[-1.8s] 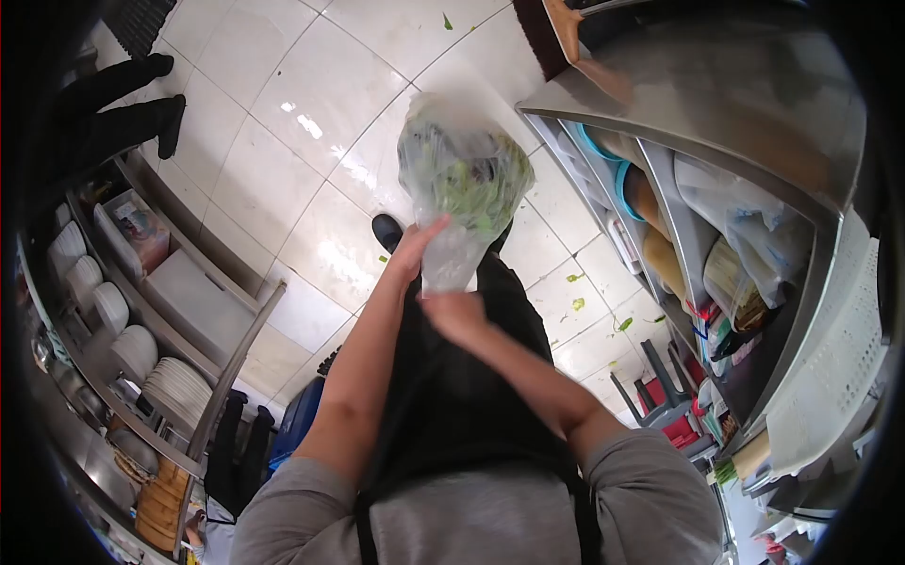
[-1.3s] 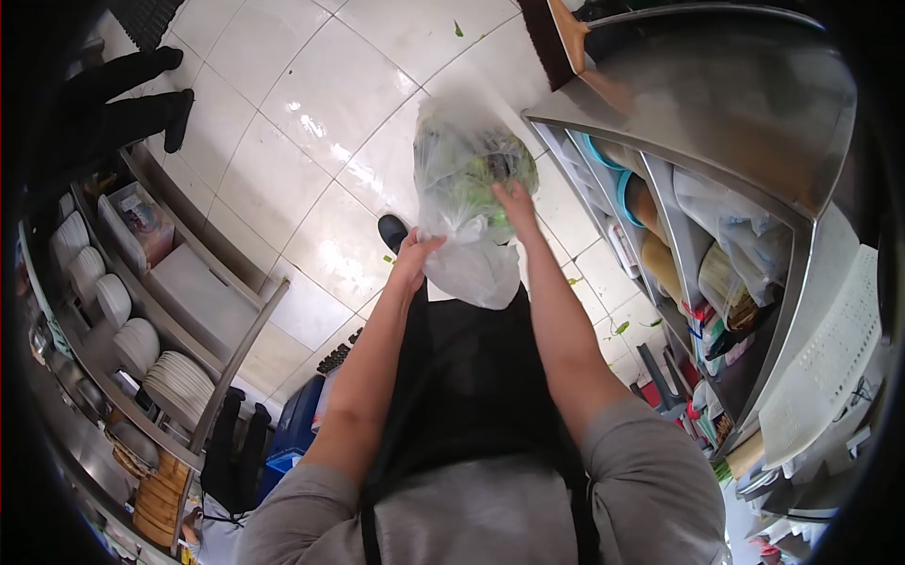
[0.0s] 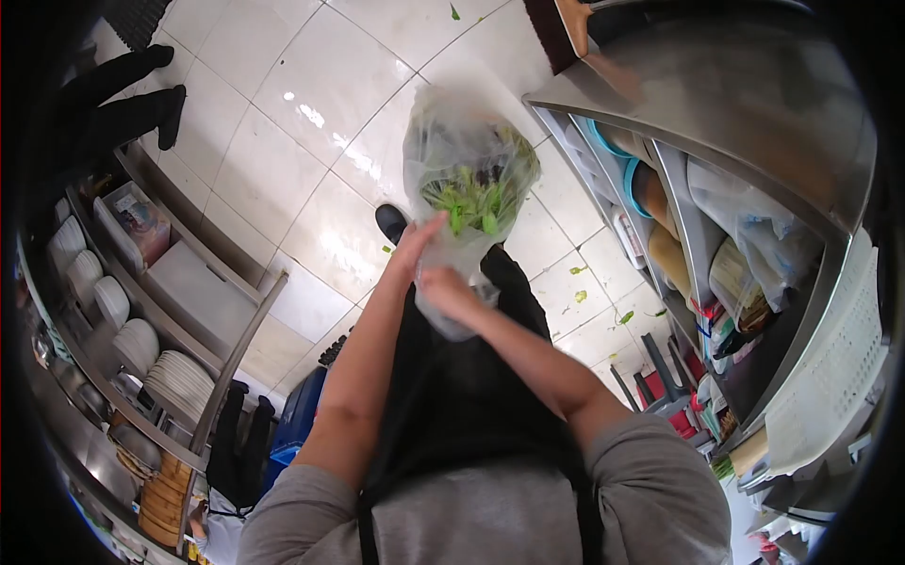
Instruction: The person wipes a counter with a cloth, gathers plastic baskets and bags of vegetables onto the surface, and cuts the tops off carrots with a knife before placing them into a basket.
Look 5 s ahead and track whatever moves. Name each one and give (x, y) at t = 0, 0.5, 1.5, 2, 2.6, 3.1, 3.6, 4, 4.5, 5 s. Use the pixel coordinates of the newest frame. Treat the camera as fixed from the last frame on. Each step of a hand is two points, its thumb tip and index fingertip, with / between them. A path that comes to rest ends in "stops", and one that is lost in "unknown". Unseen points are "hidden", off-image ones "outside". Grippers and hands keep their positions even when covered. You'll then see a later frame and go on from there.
large translucent white plastic bag: (467, 184) (457, 185) (463, 193) (455, 181) (445, 188) (467, 213) (464, 213) (464, 211) (460, 195) (465, 201)
bag of eggplants: (478, 181) (485, 166) (485, 166) (481, 166) (491, 295) hidden (857, 399) (851, 412) stops
green bag of bell peppers: hidden hidden hidden hidden (477, 191) (477, 191) (477, 191) (477, 191) (474, 194) (623, 366)
left hand: (438, 219)/(436, 221) (438, 239)/(437, 221) (438, 258)/(432, 231) (452, 251)/(445, 225) (424, 267)/(418, 247) (424, 247)/(421, 232) (425, 255)/(423, 235) (434, 280)/(429, 249) (436, 280)/(433, 249) (426, 263)/(422, 240)
right hand: (429, 280)/(429, 282) (458, 152)/(455, 128) (506, 164)/(513, 150) (465, 184)/(486, 176) (556, 330)/(569, 331) unknown

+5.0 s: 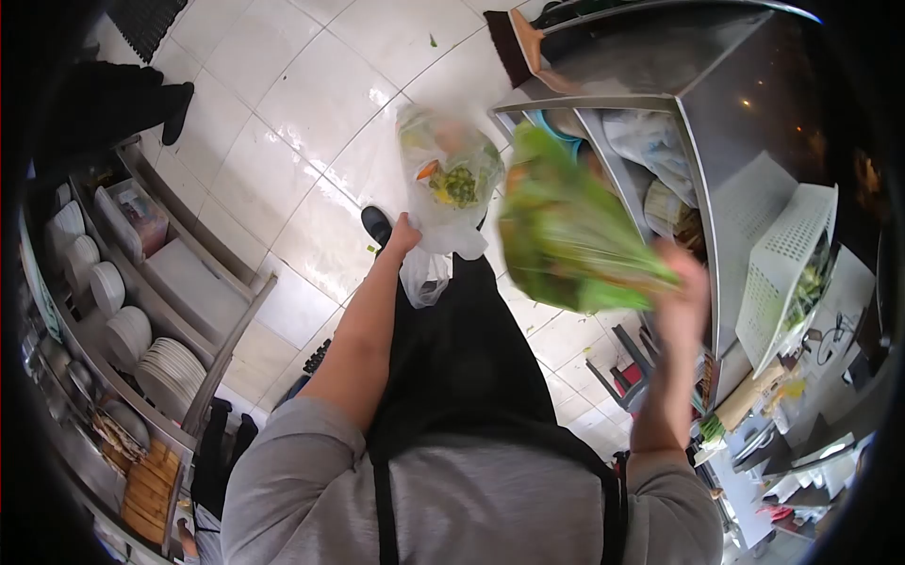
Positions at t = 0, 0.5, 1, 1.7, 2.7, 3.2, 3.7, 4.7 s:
large translucent white plastic bag: (445, 184) (447, 198) (445, 192) (446, 175) (443, 176) (394, 228) hidden (880, 273)
green bag of bell peppers: (573, 233) (878, 343) (828, 283) (818, 302) stops
yellow bag of small green limes: (455, 185) (455, 185) (455, 185) (457, 178) (465, 163) (446, 183) outside (853, 264)
bag of carrots: (428, 169) (428, 169) (428, 169) hidden hidden (397, 164) (538, 141) (837, 176)
left hand: (415, 235)/(410, 218) (414, 222)/(408, 213) (412, 231)/(406, 216) (425, 239)/(420, 213) (410, 212)/(403, 213) (333, 246)/(331, 240) unknown

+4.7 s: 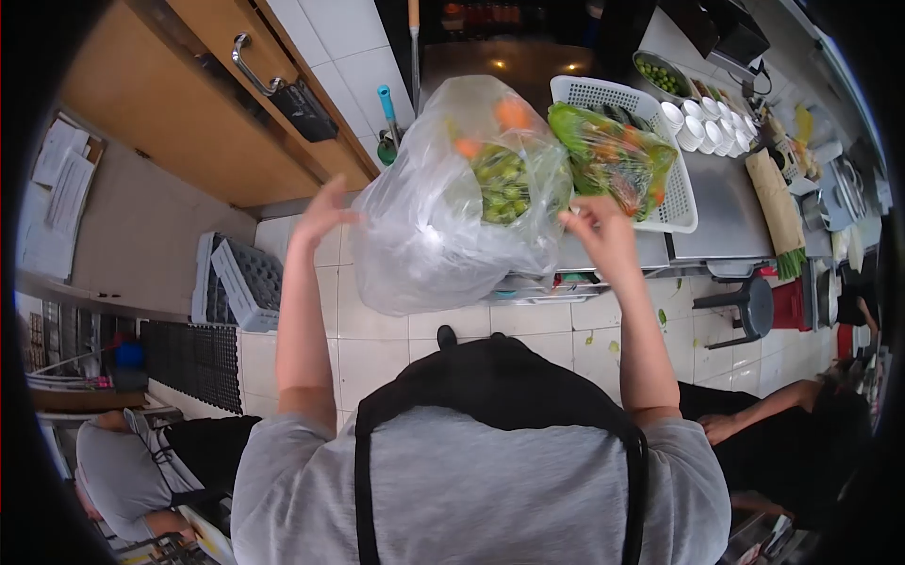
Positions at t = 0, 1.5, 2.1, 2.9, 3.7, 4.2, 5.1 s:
large translucent white plastic bag: (452, 205) (456, 169) (450, 187) (451, 180) (451, 160) (469, 157) (465, 159)
bag of eggplants: (619, 117) (619, 117) (619, 117) (619, 117) (619, 117) (619, 117) (673, 195)
green bag of bell peppers: (615, 160) (615, 160) (615, 160) (615, 160) (615, 160) (615, 160) (658, 227)
white perforated plastic basket: (629, 155) (629, 155) (629, 155) (629, 155) (629, 155) (622, 159) (659, 207)
yellow bag of small green limes: (499, 184) (499, 184) (499, 184) (499, 184) (499, 184) (483, 175) (473, 184)
left hand: (363, 210)/(352, 181) (436, 43)/(449, 18) (524, 103)/(518, 102) (401, 193)/(414, 171) (444, 146)/(446, 129) (554, 162)/(544, 140) (620, 246)/(615, 239)
right hand: (557, 224)/(569, 221) (581, 190)/(584, 177) (545, 213)/(548, 220) (539, 257)/(548, 255) (487, 260)/(494, 245) (691, 177)/(700, 170) (728, 233)/(728, 218)

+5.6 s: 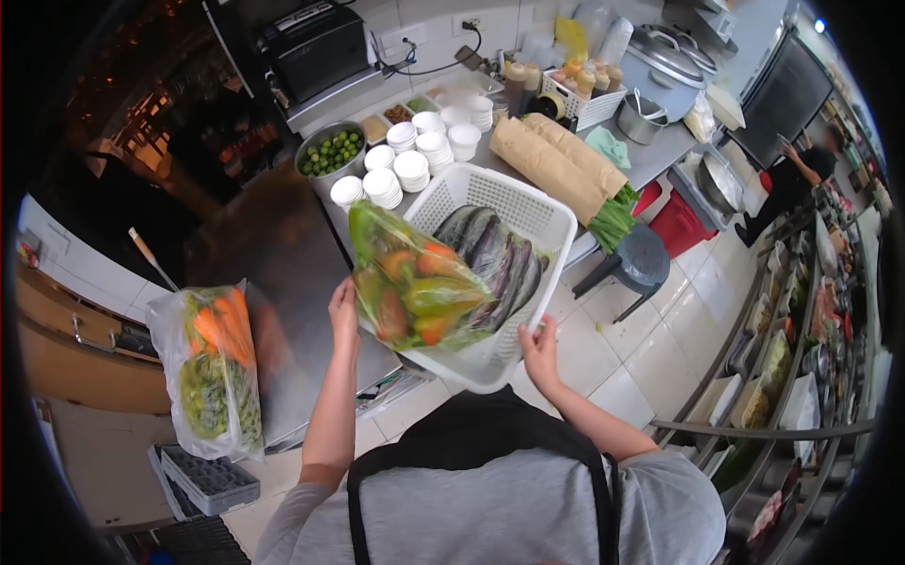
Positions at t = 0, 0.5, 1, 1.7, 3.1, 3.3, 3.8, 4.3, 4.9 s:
bag of eggplants: (491, 266) (488, 246) (494, 242) stops
green bag of bell peppers: (410, 287) (413, 213) (418, 203) stops
white perforated plastic basket: (474, 275) (482, 241) (476, 238) (479, 227) stops
kitchen knife: hidden hidden hidden (551, 49) (254, 341) (285, 284) (567, 60) (524, 42) hidden
left hand: (354, 290)/(361, 284) (357, 238)/(367, 232) (357, 243)/(361, 241) (311, 273)/(308, 282) (240, 364)/(236, 363) (254, 365)/(247, 359) (285, 410)/(281, 414) (289, 418)/(286, 418) (299, 426)/(297, 421)
right hand: (524, 330)/(531, 318) (584, 135)/(575, 139) (486, 59)/(483, 58) (577, 58)/(572, 57) (294, 350)/(278, 336) (339, 299)/(322, 274) (592, 102)/(593, 80) (541, 44)/(539, 40) (501, 41)/(495, 35)

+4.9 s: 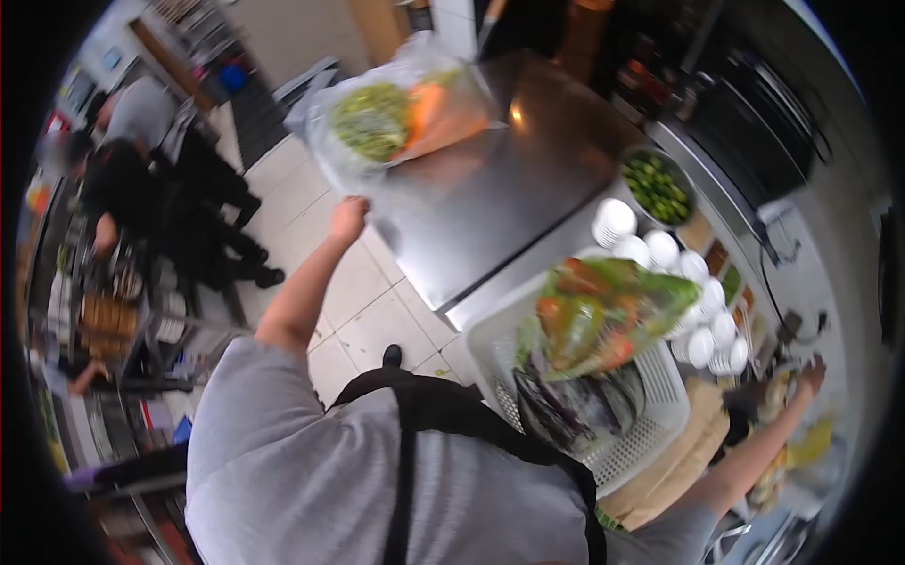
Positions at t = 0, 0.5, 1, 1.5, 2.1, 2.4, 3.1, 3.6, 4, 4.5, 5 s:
yellow bag of small green limes: (372, 121) (372, 121) (376, 126) (391, 140) (387, 172) (387, 175) (257, 112) (209, 207) (248, 253) (250, 207) (255, 167)
left hand: (361, 212)/(365, 210) (348, 182)/(353, 169) (320, 184)/(323, 180) (323, 104)/(334, 106) (354, 114)/(358, 100) (351, 123)/(353, 117) (187, 83)/(192, 77) (179, 177)/(181, 177) (227, 239)/(226, 244) (234, 183)/(233, 186) (256, 139)/(255, 143)
right hand: (809, 363)/(815, 353) (658, 185)/(663, 155) (371, 96)/(379, 92) (376, 86)/(380, 85) (379, 144)/(380, 143) (401, 168)/(408, 163) (324, 87)/(323, 92) (284, 114)/(287, 117) (332, 74)/(336, 76) (290, 47)/(295, 46) outside

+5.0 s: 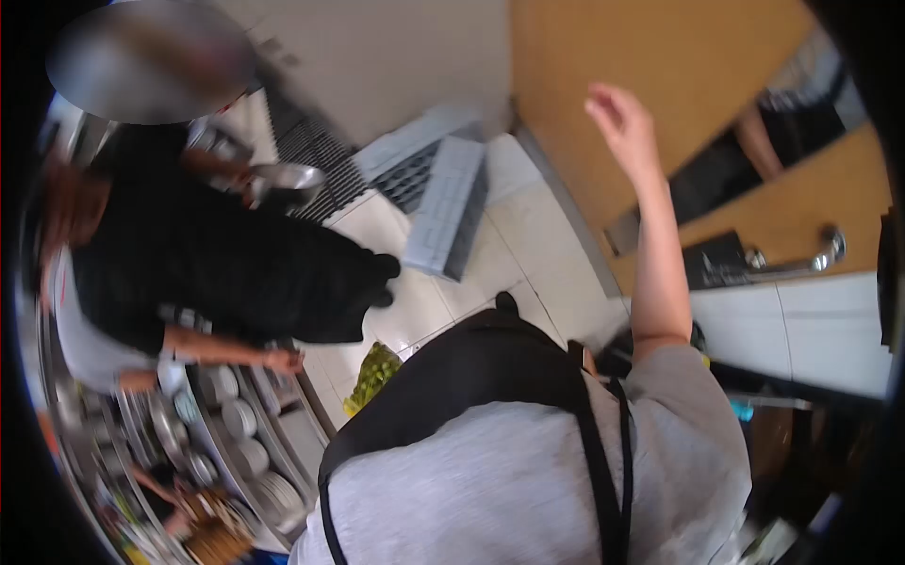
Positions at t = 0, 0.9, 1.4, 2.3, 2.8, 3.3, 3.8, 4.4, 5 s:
yellow bag of small green limes: (373, 379) (399, 322) (373, 340) (283, 299) (236, 176) (206, 119) (168, 120) (112, 137) (101, 142)
left hand: (382, 377)/(378, 374) (390, 360)/(386, 359) (241, 317)/(238, 311) (284, 301)/(285, 310) (225, 167)/(230, 170) (191, 113)/(193, 114) (154, 124)/(155, 123) (93, 144)/(92, 146) (83, 148)/(84, 147)
right hand: (597, 107)/(602, 95) (731, 51)/(732, 46) outside (232, 82)/(231, 82) (226, 78)/(226, 78) (238, 75)/(239, 74) (240, 49)/(242, 50) (144, 77)/(143, 77) (105, 134)/(106, 135)

